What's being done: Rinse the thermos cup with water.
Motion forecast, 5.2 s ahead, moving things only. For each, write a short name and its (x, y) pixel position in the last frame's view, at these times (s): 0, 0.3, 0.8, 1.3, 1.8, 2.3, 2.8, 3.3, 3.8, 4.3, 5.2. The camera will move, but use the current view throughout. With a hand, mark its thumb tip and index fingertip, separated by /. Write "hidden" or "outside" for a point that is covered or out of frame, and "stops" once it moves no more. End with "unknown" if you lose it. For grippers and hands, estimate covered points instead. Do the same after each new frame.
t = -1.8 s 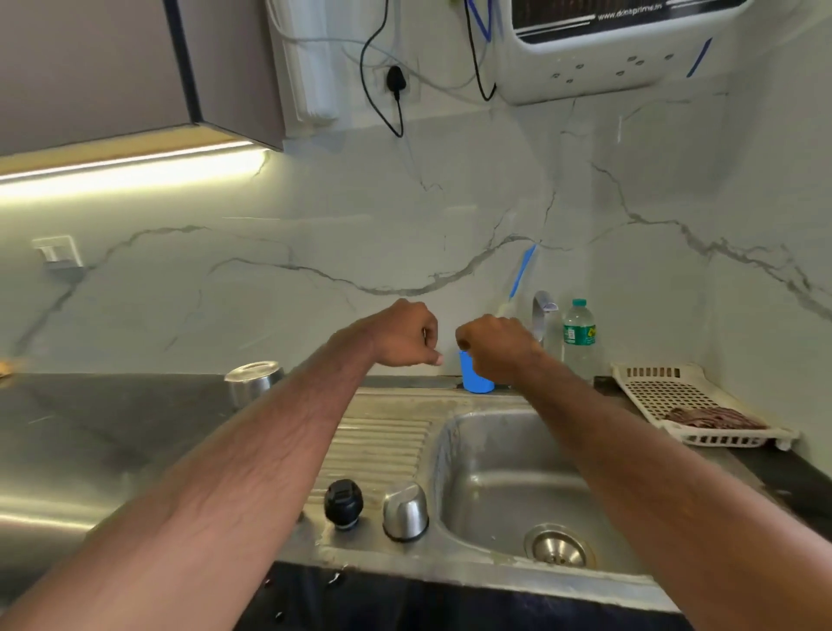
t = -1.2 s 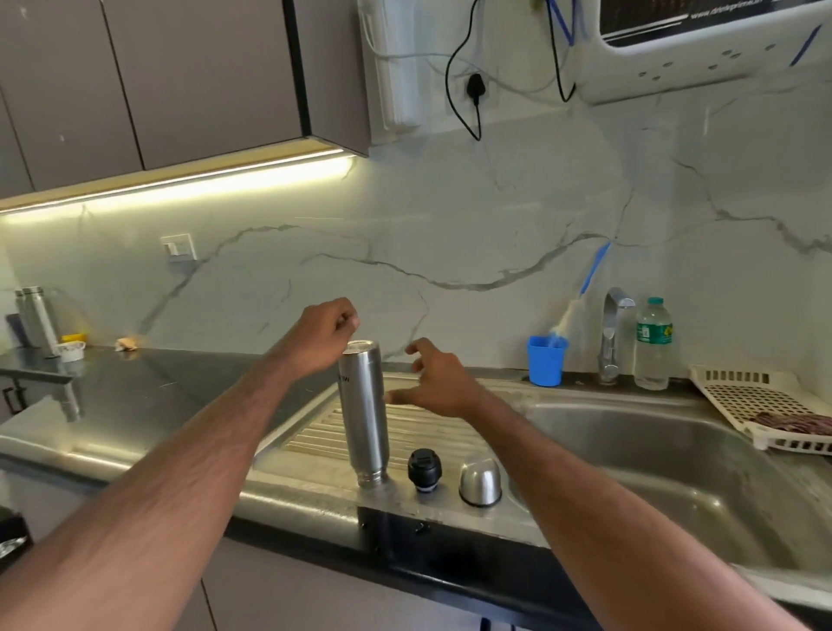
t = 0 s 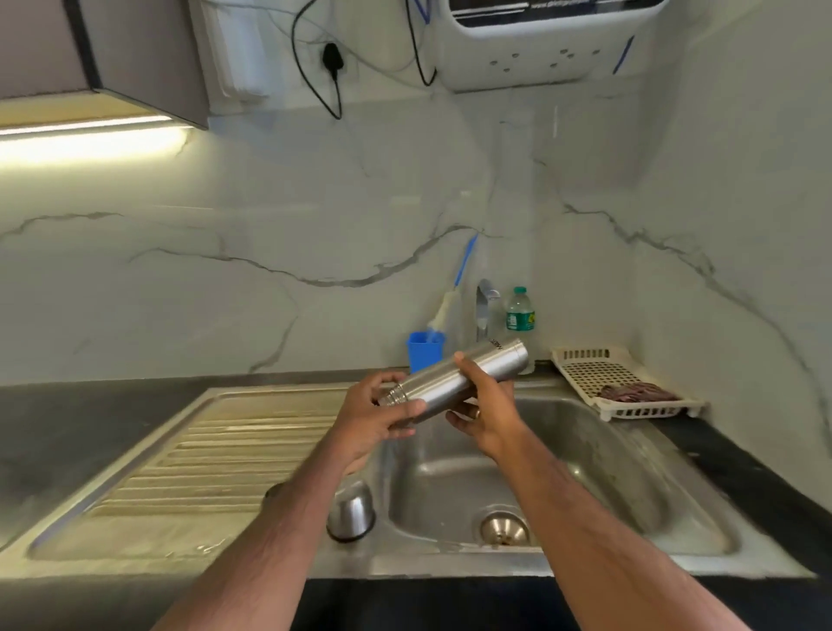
stainless steel thermos flask: (455, 377) (509, 384) (504, 404) (500, 406) (493, 410) (490, 414) (489, 404) (480, 408) (481, 409) (482, 414) (487, 400)
left hand: (423, 410)/(408, 382) (478, 415)/(465, 396) (481, 349)/(482, 348) (488, 342)/(488, 339) (485, 343)/(484, 343) (482, 374)/(486, 378) (498, 439)/(479, 389) (496, 422)/(471, 389) (497, 428)/(471, 389) (502, 426)/(478, 397) (500, 412)/(480, 400)
right hand: (454, 360)/(476, 365) (503, 367)/(534, 365) (499, 385)/(521, 387) (494, 386)/(513, 389) (487, 390)/(506, 392) (480, 392)/(495, 394) (472, 398)/(495, 374) (471, 387)/(494, 355) (477, 373)/(487, 358) (481, 369)/(480, 351) (499, 362)/(498, 365)

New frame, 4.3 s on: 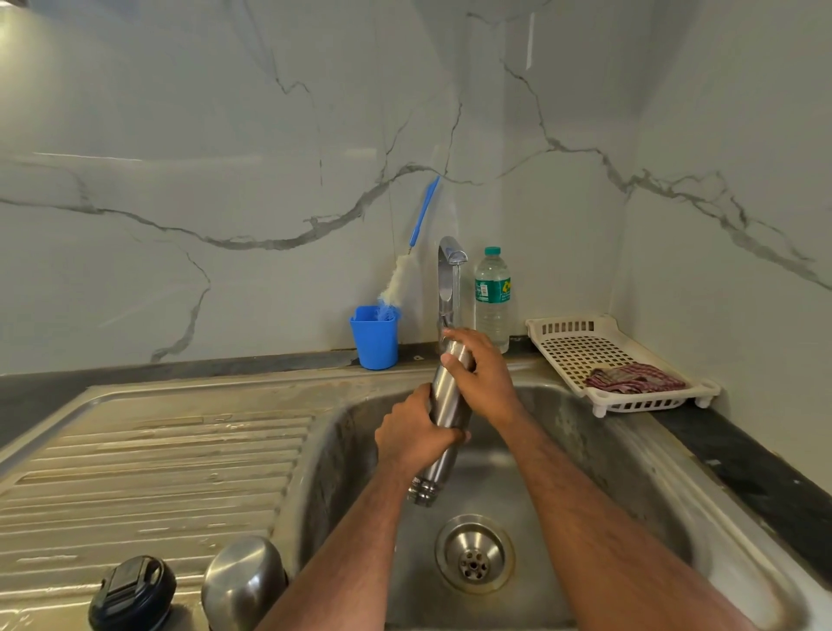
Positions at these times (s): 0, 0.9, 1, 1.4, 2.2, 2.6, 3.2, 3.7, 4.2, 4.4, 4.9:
stainless steel thermos flask: (445, 416) (450, 396) (453, 398) (462, 392) (452, 390) (460, 389) (446, 397) (445, 390) (453, 389) (475, 363) (483, 353)
left hand: (470, 430)/(439, 391) (467, 412)/(443, 394) (460, 407)/(453, 401) (451, 394)/(450, 392) (452, 404)/(450, 403) (463, 407)/(452, 412) (463, 419)/(437, 404) (468, 428)/(444, 397) (437, 378)/(461, 407) (427, 389)/(452, 414) (466, 421)/(441, 381)
right hand: (443, 356)/(441, 332) (466, 345)/(464, 348) (467, 345)/(459, 350) (465, 346)/(475, 342) (461, 335)/(484, 309) (453, 347)/(475, 335) (460, 333)/(471, 326) (453, 335)/(468, 302) (444, 356)/(456, 357) (465, 337)/(492, 332) (475, 336)/(506, 327)

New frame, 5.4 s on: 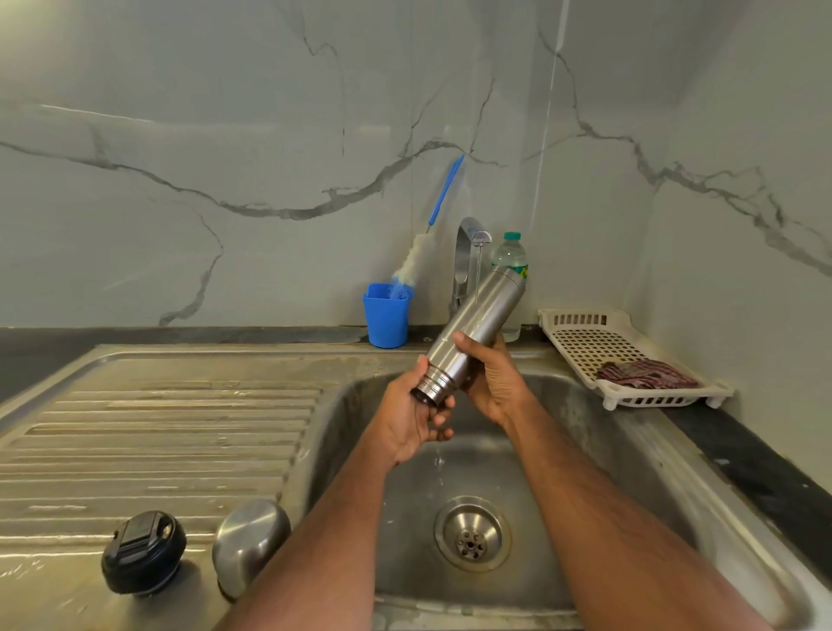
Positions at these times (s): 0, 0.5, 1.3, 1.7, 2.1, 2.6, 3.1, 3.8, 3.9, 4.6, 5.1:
stainless steel thermos flask: (469, 336) (471, 338) (459, 350) (472, 383) (461, 401) (454, 399) (454, 405) (457, 398) (456, 395) (470, 376) (472, 372)
left hand: (427, 359)/(458, 384) (420, 345)/(433, 365) (470, 358)/(425, 326) (491, 410)/(458, 334) (483, 388)/(468, 391) (475, 412)/(450, 376) (479, 407)/(459, 382) (473, 385)/(456, 386) (478, 394)/(448, 384) (472, 391)/(454, 389) (455, 364)/(467, 386)
right hand: (446, 342)/(465, 322) (495, 314)/(533, 320) (476, 371)/(467, 377) (473, 343)/(469, 350) (468, 326)/(457, 342) (465, 326)/(474, 338) (456, 338)/(460, 342) (474, 319)/(463, 334) (480, 317)/(471, 334) (468, 325)/(486, 322) (458, 367)/(475, 340)

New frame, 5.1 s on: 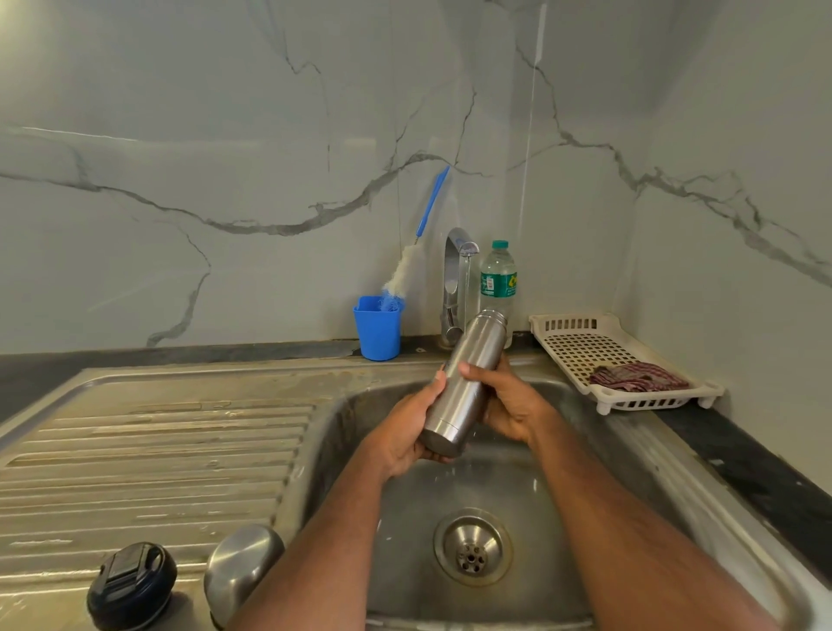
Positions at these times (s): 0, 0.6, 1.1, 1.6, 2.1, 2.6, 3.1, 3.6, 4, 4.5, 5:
stainless steel thermos flask: (465, 383) (480, 358) (468, 361) (459, 400) (448, 384) (456, 374) (486, 359) (483, 349) (500, 347) (483, 349) (464, 409)
left hand: (447, 375)/(461, 396) (470, 407)/(443, 384) (433, 372)/(439, 388) (464, 449)/(452, 420) (449, 399)/(448, 403) (434, 379)/(450, 399) (440, 387)/(451, 382) (467, 393)/(444, 366) (461, 384)/(447, 361) (461, 401)/(439, 361) (465, 458)/(447, 425)
right hand: (451, 377)/(468, 349) (486, 323)/(509, 327) (448, 357)/(484, 328) (480, 320)/(467, 335) (452, 331)/(464, 318) (473, 322)/(465, 335) (510, 320)/(518, 316) (509, 316)/(516, 319) (532, 316)/(535, 325) (503, 314)/(520, 316) (452, 365)/(471, 343)

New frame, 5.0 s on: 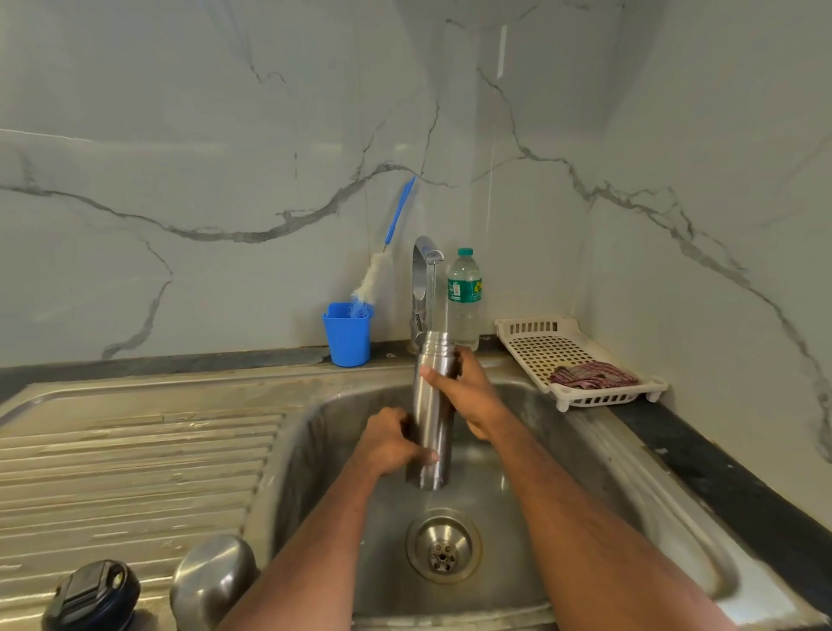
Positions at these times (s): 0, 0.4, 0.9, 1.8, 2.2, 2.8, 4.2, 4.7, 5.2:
stainless steel thermos flask: (433, 411) (432, 410) (430, 416) (430, 431) (429, 422) (418, 429) (449, 443) (475, 433) (473, 405)
left hand: (435, 460)/(418, 428) (437, 451)/(418, 416) (390, 433)/(389, 397) (396, 426)/(400, 411) (403, 440)/(405, 420) (441, 451)/(414, 407) (391, 429)/(403, 428) (348, 433)/(349, 434) (314, 465)/(310, 464)
right hand: (421, 369)/(439, 348) (407, 401)/(441, 347) (405, 392)/(441, 346) (402, 413)/(435, 364) (406, 421)/(434, 361) (403, 411)/(434, 363) (415, 436)/(447, 386) (422, 462)/(402, 409) (460, 453)/(426, 419)

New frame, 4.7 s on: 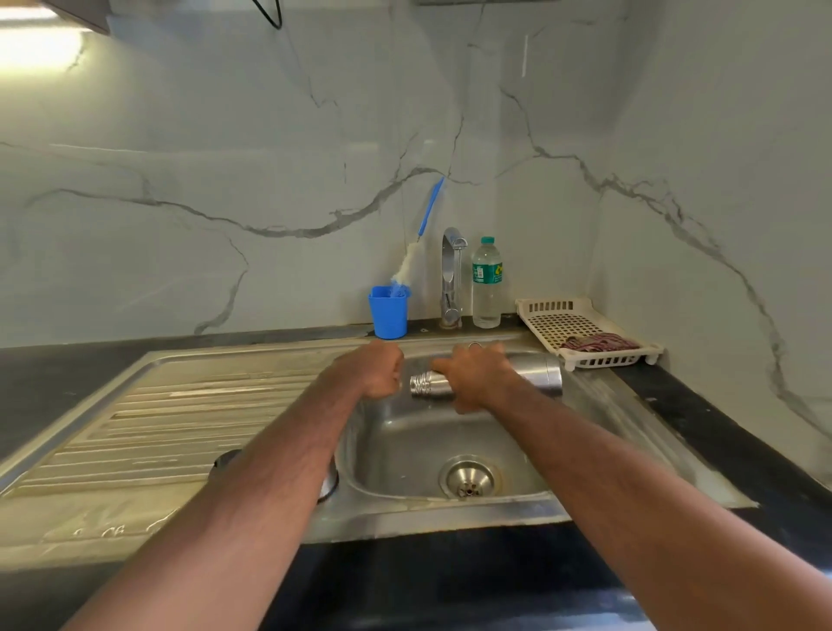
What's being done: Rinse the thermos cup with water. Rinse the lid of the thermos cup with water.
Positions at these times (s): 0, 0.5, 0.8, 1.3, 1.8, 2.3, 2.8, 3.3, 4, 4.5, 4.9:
stainless steel thermos flask: (491, 379) (491, 357) (459, 346) (415, 352) (356, 325) (262, 302) (252, 308) stops
black thermos stopper lid: (225, 462) (225, 462) (225, 462) (225, 462) (225, 462) (225, 462) (225, 462) (225, 462) (225, 462) (244, 440) (438, 364)
left hand: (393, 381)/(395, 380) (369, 403)/(367, 400) (394, 366)/(389, 360) (433, 324)/(414, 301) (373, 304)/(338, 286) (278, 289)/(238, 268) (269, 296)/(235, 279) (270, 316)/(232, 297) (241, 396)/(222, 401) (228, 389)/(225, 403) (398, 330)/(404, 336)
right hand: (451, 405)/(434, 366) (481, 398)/(454, 373) (467, 385)/(439, 379) (436, 386)/(408, 386) (429, 364)/(411, 355) (370, 365)/(359, 354) (339, 367)/(330, 361) (336, 356)/(329, 357) (253, 441)/(263, 425) (234, 451)/(240, 419) (433, 373)/(435, 360)

